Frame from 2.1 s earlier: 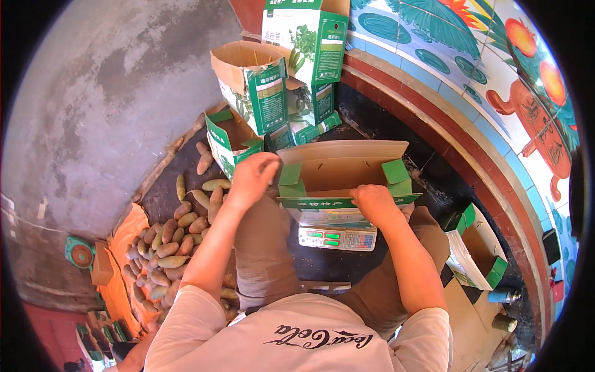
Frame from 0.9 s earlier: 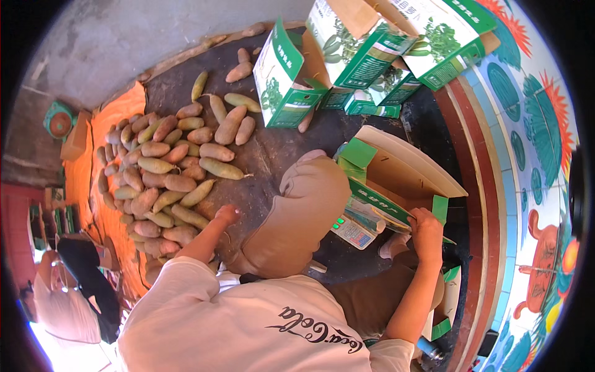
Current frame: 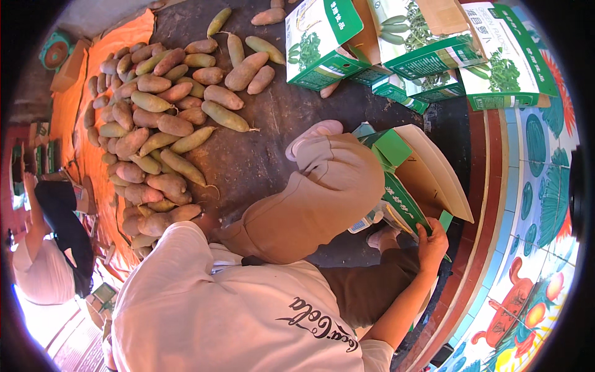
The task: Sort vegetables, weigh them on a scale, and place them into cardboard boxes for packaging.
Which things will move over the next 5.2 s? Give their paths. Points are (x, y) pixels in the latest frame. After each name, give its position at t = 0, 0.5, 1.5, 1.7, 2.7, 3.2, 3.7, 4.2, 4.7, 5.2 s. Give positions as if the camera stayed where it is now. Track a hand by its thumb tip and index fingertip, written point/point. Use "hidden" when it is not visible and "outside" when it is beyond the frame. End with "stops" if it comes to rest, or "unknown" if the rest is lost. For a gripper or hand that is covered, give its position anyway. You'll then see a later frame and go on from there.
short brown radish: (185, 213) (196, 197) (230, 152) (267, 93) hidden hidden hidden hidden hidden hidden
open green and white cardboard box: (412, 186) (417, 190) (410, 192) (412, 192) (421, 197) (417, 189) (417, 190) (412, 186) (415, 189) (413, 191)
left hand: (219, 225)/(217, 216) (202, 212)/(204, 203) (228, 161)/(218, 145) (257, 104)/(242, 92) (422, 171)/(427, 162) (265, 120)/(264, 118) (232, 158)/(228, 154) (248, 152)/(251, 142) (246, 150)/(249, 143) (234, 149)/(234, 147)
right hand: (423, 227)/(428, 222) (426, 228)/(431, 224) (414, 227)/(419, 224) (412, 224)/(417, 221) (411, 217)/(416, 215) (412, 221)/(418, 218) stops

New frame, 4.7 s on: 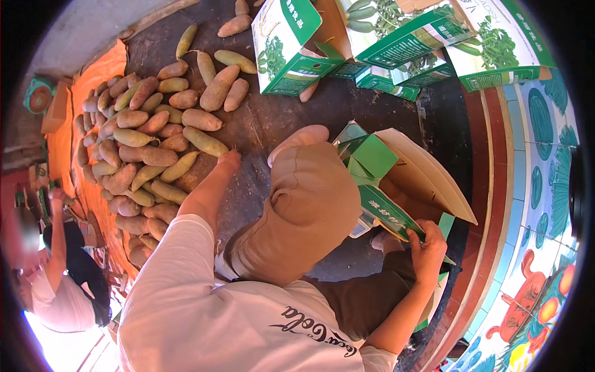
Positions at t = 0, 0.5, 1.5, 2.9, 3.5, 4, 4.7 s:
yellow-green radish with a thin root: (206, 142) (198, 149) (277, 112) (400, 188) stops
green radish: hidden hidden hidden (229, 173) (240, 154) (240, 154) (243, 159)
open green and white cardboard box: (407, 193) (404, 195) (411, 208) (413, 209) (414, 201) (406, 192) (405, 191)
left hand: (233, 168)/(235, 159) (220, 169)/(220, 166) (270, 87)/(273, 85) (256, 131)/(258, 125) (234, 176)/(226, 163) (236, 179)/(221, 164) (244, 179)/(230, 170)
right hand: (414, 232)/(419, 225) (409, 230)/(416, 223) (398, 223)/(407, 218) (406, 217)/(414, 213) (398, 226)/(411, 218) (400, 224)/(415, 215) (399, 223)/(414, 214)

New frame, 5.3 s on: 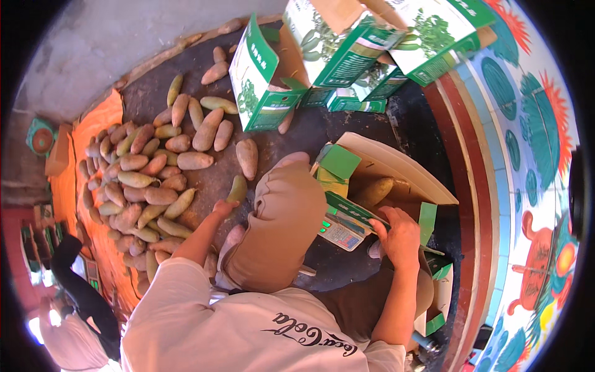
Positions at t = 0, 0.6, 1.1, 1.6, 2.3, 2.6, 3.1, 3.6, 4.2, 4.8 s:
green radish: (236, 192) (240, 133) (364, 196) hidden hidden hidden hidden hidden hidden hidden
left hand: (240, 204)/(229, 207) (229, 155)/(223, 144) (351, 193)/(344, 163) (341, 154)/(341, 145) (224, 224)/(222, 214) unknown
right hand: (375, 222)/(386, 212) (368, 225)/(374, 217) (366, 222)/(373, 215) (369, 219)/(376, 214) (375, 225)/(382, 215) (378, 225)/(385, 215) (377, 221)/(385, 208) (380, 224)/(388, 211) (375, 225)/(383, 215) (368, 223)/(377, 215)

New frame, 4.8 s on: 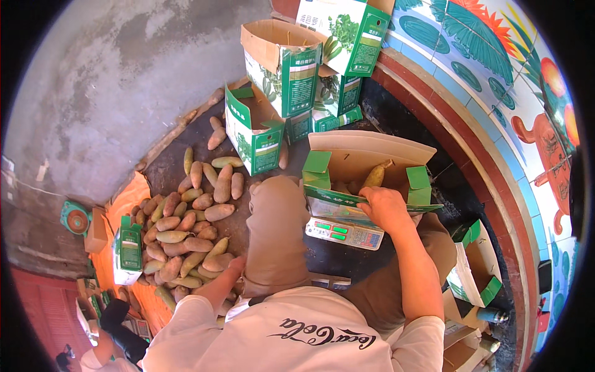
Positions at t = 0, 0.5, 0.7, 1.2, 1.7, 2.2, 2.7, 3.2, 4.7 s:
long pinkish-brown radish: hidden (230, 182) (247, 150) (344, 174) (346, 171) (345, 178) (355, 171) (363, 184) (363, 184)
left hand: (252, 262)/(247, 253) (222, 193)/(209, 176) (233, 164)/(218, 138) (339, 177)/(342, 152) (342, 177)/(352, 151) (343, 185)/(351, 163) (346, 168)/(346, 146) (346, 170)/(348, 161) (262, 126)/(259, 123)
right hand: (363, 206)/(368, 197) (360, 206)/(367, 199) (358, 205)/(366, 198) (360, 204)/(365, 200) (364, 201)/(368, 197) (365, 205)/(371, 202) (367, 207)/(371, 204) (367, 207)/(372, 205) (376, 184)/(385, 185)

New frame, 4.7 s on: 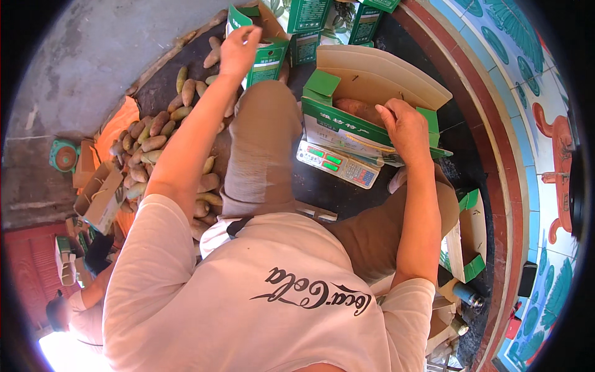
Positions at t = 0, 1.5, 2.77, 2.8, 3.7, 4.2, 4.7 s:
thick brown radish: hidden (204, 186) (215, 195) (214, 192) (375, 86) (378, 112) (383, 122)
left hand: (261, 34)/(258, 32) (207, 206)/(199, 193) (221, 203)/(207, 198) (221, 203)/(206, 197) (357, 89)/(360, 61) (264, 67)/(264, 55) (224, 124)/(223, 120)
right hand: (382, 109)/(392, 114) (370, 117)/(378, 118) (372, 116)/(376, 117) (370, 117)/(374, 117) (399, 94)/(397, 81) (383, 118)/(395, 101) (397, 100)/(401, 101)

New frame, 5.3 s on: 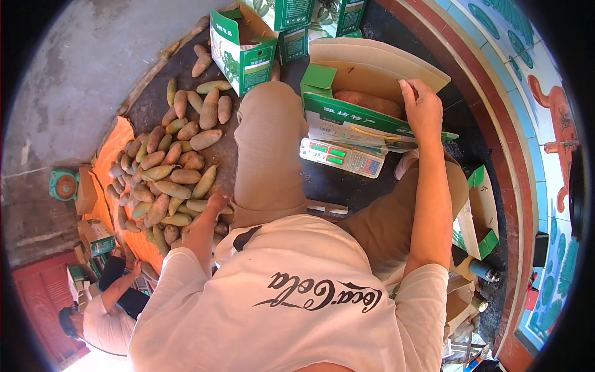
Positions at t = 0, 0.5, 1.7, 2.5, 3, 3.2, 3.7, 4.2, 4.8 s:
tapered brown radish: hidden hidden (237, 220) (240, 220) (226, 209) (219, 202) (295, 52) (370, 97) hidden
left hand: (229, 200)/(228, 198) (239, 209)/(238, 208) (252, 237)/(255, 223) (252, 238)/(249, 225) (242, 239)/(237, 224) (227, 195)/(216, 181) (285, 68)/(282, 33) (334, 71)/(345, 48) (296, 55)/(289, 42)
right hand: (405, 84)/(409, 86) (407, 89)/(411, 92) (408, 93)/(412, 95) (412, 96)/(415, 97) (400, 94)/(405, 96) (401, 94)/(405, 96) (406, 95)/(410, 97) (412, 93)/(416, 96) (415, 90)/(417, 91)

